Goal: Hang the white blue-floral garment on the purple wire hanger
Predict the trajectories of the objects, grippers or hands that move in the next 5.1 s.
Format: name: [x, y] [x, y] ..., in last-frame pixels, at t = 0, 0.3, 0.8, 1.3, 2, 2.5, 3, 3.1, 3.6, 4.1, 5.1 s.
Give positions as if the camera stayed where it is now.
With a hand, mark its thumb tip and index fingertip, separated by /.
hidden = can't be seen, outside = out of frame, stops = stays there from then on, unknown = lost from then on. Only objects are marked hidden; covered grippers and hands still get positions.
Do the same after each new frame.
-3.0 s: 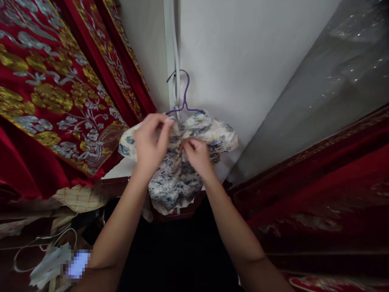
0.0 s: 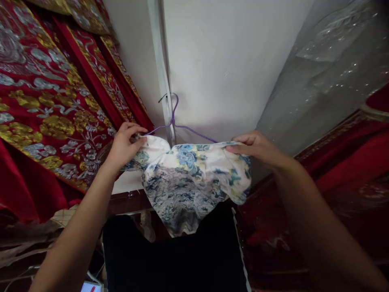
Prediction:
white blue-floral garment: [185, 180] [185, 176] [189, 175] [131, 222] [161, 194] [171, 185] [166, 179] [167, 179] [172, 173] [177, 167] [171, 175]
purple wire hanger: [173, 124] [172, 122] [198, 109] [132, 137] hidden hidden [164, 127] stops
left hand: [147, 139]/[148, 131] [146, 138]/[142, 136] [167, 120]/[168, 117] [154, 132]/[161, 145] unknown
right hand: [225, 147]/[226, 151] [216, 134]/[213, 144] [247, 142]/[244, 139] [229, 206]/[195, 178] [211, 215]/[198, 213] [194, 196]/[187, 207] unknown

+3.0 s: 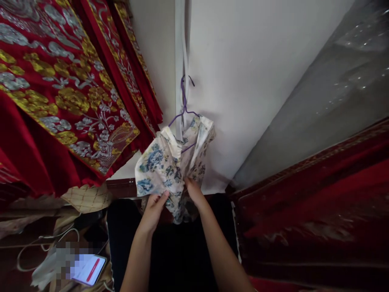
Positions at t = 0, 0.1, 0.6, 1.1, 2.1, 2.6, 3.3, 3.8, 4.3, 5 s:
white blue-floral garment: [174, 168] [174, 169] [180, 163] [185, 157] [184, 164] [172, 160] [191, 179] [195, 207] [177, 181] [185, 172]
left hand: [166, 193]/[165, 200] [160, 188]/[161, 194] [182, 199]/[181, 189] [189, 199]/[191, 197] [187, 132]/[188, 132] [156, 121]/[158, 122] [166, 180]/[170, 185] [183, 190]/[190, 181] [157, 202]/[153, 202] [160, 142]/[163, 132]

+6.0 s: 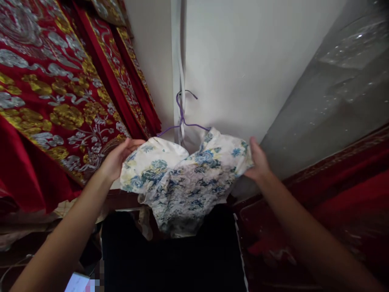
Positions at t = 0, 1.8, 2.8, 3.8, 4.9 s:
white blue-floral garment: [185, 178] [178, 171] [167, 179] [181, 173] [183, 173]
purple wire hanger: [182, 123] [205, 101] [183, 128] stops
left hand: [135, 140]/[145, 144] [130, 180]/[152, 177] [170, 207]/[165, 195] [192, 212]/[193, 217] [131, 177]/[133, 179]

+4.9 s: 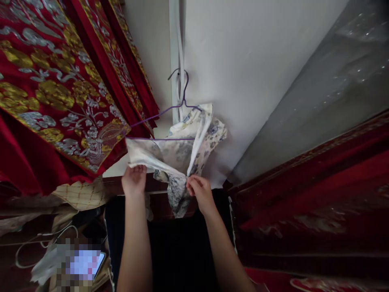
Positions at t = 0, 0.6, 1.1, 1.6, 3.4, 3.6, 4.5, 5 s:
white blue-floral garment: [182, 158] [205, 185] [188, 184] [178, 182] hidden [183, 158] [194, 214] [117, 187]
purple wire hanger: [184, 105] [184, 105] [184, 105] [184, 105] hidden [187, 100] [158, 133] [150, 107]
left hand: [130, 162]/[133, 164] [206, 197]/[210, 199] [182, 196]/[180, 197] [154, 205]/[155, 200] unknown
right hand: [187, 179]/[188, 188] [206, 170]/[194, 181] [193, 159]/[189, 156] [202, 142]/[199, 143] unknown

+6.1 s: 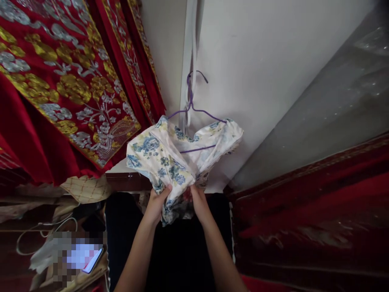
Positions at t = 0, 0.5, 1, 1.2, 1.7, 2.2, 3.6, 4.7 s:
white blue-floral garment: [179, 162] [178, 158] [189, 158] [196, 158] [186, 162] [187, 161] [182, 194] [192, 175]
purple wire hanger: [191, 109] [191, 109] [191, 109] [191, 109] [191, 109] [191, 109] [191, 109] [199, 110]
left hand: [172, 185]/[168, 177] [177, 195]/[169, 186] [195, 197]/[193, 202] [200, 194]/[198, 199] [187, 124]/[190, 123] unknown
right hand: [189, 182]/[184, 196] [181, 194]/[181, 202] [195, 133]/[191, 143] [197, 122]/[191, 133] [194, 143]/[192, 153] [185, 178]/[186, 189] [180, 178]/[175, 177] [224, 155]/[220, 156]

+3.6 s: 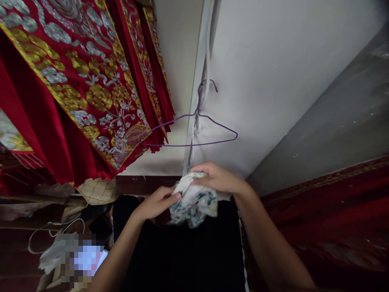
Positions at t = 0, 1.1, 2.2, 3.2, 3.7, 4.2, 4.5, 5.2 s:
white blue-floral garment: [194, 200] [204, 181] [215, 169] [216, 158] [135, 211] [197, 160] [190, 170] [188, 173]
purple wire hanger: [197, 118] [212, 117] [199, 113] [176, 105] [141, 144] [238, 98] [206, 105] [209, 113]
left hand: [182, 193]/[180, 203] [157, 164]/[161, 159] [168, 127]/[172, 126] [173, 117]/[168, 128] [181, 116]/[195, 136] [162, 163]/[176, 164] [186, 207]/[184, 191] [185, 218]/[183, 204]
right hand: [193, 184]/[188, 182] [237, 161]/[233, 162] [266, 135]/[264, 139] [288, 106]/[257, 113] [198, 173]/[200, 143] [255, 151]/[271, 139] [244, 147]/[256, 127] [199, 194]/[200, 206]

